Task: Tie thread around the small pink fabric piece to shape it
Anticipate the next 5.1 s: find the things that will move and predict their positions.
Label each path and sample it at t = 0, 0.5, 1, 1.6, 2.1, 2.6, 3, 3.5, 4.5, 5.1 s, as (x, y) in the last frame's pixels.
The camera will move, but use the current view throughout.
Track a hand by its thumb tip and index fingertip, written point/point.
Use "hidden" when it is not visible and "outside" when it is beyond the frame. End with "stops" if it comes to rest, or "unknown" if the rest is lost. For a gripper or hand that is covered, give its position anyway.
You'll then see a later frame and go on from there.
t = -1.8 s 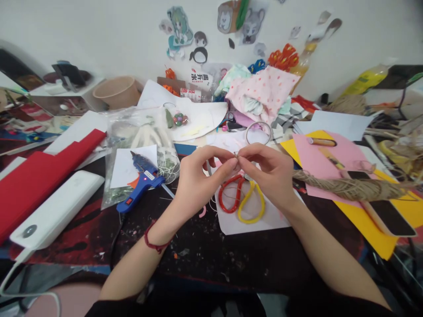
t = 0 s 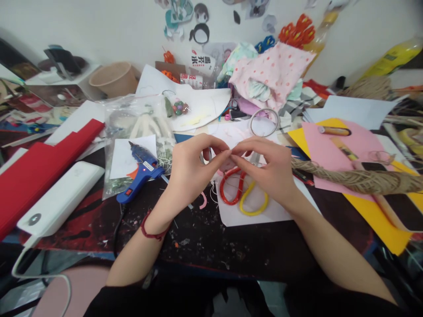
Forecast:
small pink dotted fabric piece: (227, 164) (231, 164) (233, 160) (233, 163) (233, 166) (233, 166) (230, 170) (229, 172) (233, 166) (237, 165)
left hand: (227, 152)/(228, 153) (231, 153)/(231, 148) (233, 153)/(233, 151) (230, 152)/(232, 149) (233, 151)/(235, 152) (235, 149)/(234, 154) (231, 151)/(229, 154) (231, 155)/(227, 158) (235, 150)/(234, 156) (234, 161)/(243, 163)
right hand: (234, 156)/(232, 156) (238, 153)/(236, 155) (241, 151)/(240, 149) (239, 152)/(235, 152) (239, 151)/(239, 151) (239, 152)/(237, 152) (238, 157)/(237, 155) (235, 159)/(234, 160) (238, 155)/(233, 158) (241, 150)/(238, 157)

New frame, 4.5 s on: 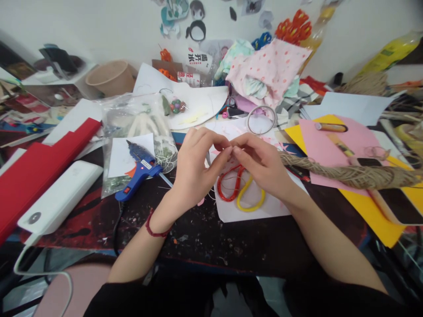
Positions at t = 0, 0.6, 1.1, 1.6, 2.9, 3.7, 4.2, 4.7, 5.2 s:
small pink dotted fabric piece: (228, 163) (232, 162) (228, 164) (229, 164) (230, 168) (236, 173) (237, 180) (236, 174) (237, 176)
thin brown twine thread: hidden hidden hidden hidden hidden (224, 194) (220, 211) (225, 206) (224, 208)
left hand: (230, 146)/(229, 153) (229, 158)/(238, 160) (233, 152)/(228, 157) (236, 157)/(230, 157) (226, 154)/(223, 156) (227, 150)/(228, 153) (232, 156)/(234, 156) stops
right hand: (233, 151)/(229, 154) (236, 147)/(234, 154) (235, 152)/(232, 158) (234, 151)/(233, 157) (230, 161)/(234, 159) (244, 148)/(234, 157) (237, 166)/(236, 156) (243, 159)/(239, 161) (243, 158)/(241, 162)

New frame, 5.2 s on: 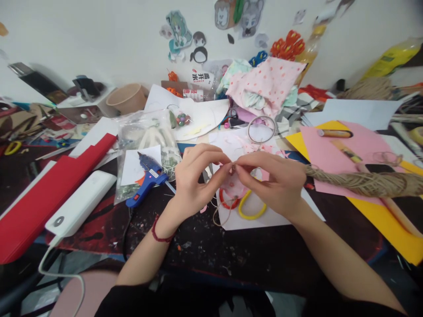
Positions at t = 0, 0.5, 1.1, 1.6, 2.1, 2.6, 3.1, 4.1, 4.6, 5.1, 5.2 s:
left hand: (229, 165)/(229, 166) (231, 165)/(231, 167) (234, 168)/(232, 168) (234, 169)/(234, 172) (232, 172)/(233, 175) (233, 167)/(236, 169) (228, 168)/(231, 171) (233, 162)/(231, 166) (234, 162)/(233, 166) stops
right hand: (239, 167)/(237, 170) (245, 168)/(241, 169) (241, 167)/(239, 171) (241, 167)/(240, 173) (244, 166)/(243, 174) (241, 167)/(241, 174) (243, 168)/(244, 177) (242, 168)/(239, 174) (239, 169)/(239, 176) (243, 168)/(243, 176) (243, 169)/(244, 177)

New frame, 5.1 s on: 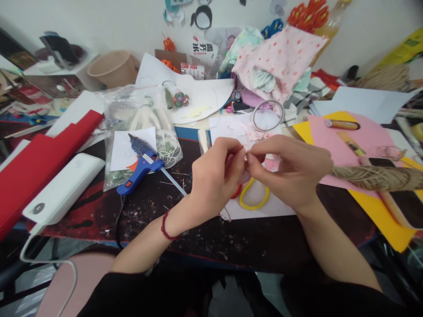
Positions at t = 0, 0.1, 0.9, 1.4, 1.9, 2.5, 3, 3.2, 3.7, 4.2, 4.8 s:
small pink dotted fabric piece: (245, 173) (245, 173) (240, 176) (240, 178) (238, 175) (239, 170) (258, 107) hidden hidden hidden hidden
left hand: (243, 153)/(244, 155) (244, 153)/(244, 155) (244, 150)/(243, 151) (253, 160)/(249, 159) (246, 159)/(245, 161) (252, 160)/(250, 156) (257, 65)/(259, 67) unknown
right hand: (252, 156)/(252, 165) (252, 157)/(253, 166) (246, 156)/(244, 157) (252, 156)/(253, 161) (253, 160)/(253, 164) (256, 157)/(257, 162) (283, 69)/(289, 75) unknown

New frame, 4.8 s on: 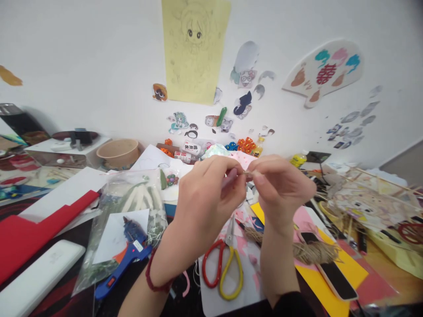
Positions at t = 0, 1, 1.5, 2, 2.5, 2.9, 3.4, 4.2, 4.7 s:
small pink dotted fabric piece: (231, 179) (236, 191) (247, 200) (248, 211) (241, 202) (237, 197) (251, 196) (247, 215) (243, 204)
thin brown twine thread: hidden hidden hidden hidden hidden hidden hidden (233, 254) (239, 228)
left hand: (236, 175)/(239, 177) (244, 184)/(249, 190) (252, 188)/(251, 191) (254, 188)/(255, 193) (247, 189)/(253, 184) (247, 189)/(251, 183) (240, 187)/(252, 181) (251, 197)/(253, 202) (252, 185)/(252, 187)
right hand: (251, 171)/(253, 178) (261, 184)/(260, 194) (268, 184)/(268, 192) (266, 184)/(262, 193) (265, 179)/(257, 187) (264, 180)/(258, 188) (259, 186)/(255, 193) (262, 190)/(258, 199) (261, 189)/(256, 197)

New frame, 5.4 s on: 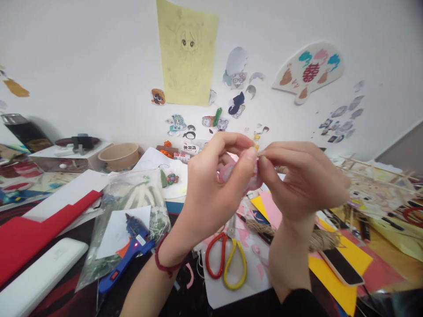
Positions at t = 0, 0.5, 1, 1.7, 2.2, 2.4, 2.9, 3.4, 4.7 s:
small pink dotted fabric piece: (245, 174) (245, 174) (247, 181) (245, 178) (237, 177) (235, 171) (235, 175) (229, 167) (238, 160)
thin brown twine thread: hidden hidden (232, 222) (227, 218) (217, 217) (209, 214) (217, 206) (214, 208) (230, 188)
left hand: (255, 153)/(254, 149) (254, 157)/(253, 161) (254, 158)/(253, 162) (251, 162)/(252, 157) (247, 157)/(243, 160) (241, 156)/(240, 159) (240, 166)/(242, 166) (236, 154)/(236, 158) (226, 147)/(227, 149)
right hand: (263, 155)/(260, 159) (263, 158)/(259, 163) (261, 161)/(259, 164) (263, 156)/(258, 155) (252, 158)/(252, 155) (248, 158)/(248, 157) (246, 161)/(246, 160) (231, 166)/(236, 149) (233, 154)/(231, 151)

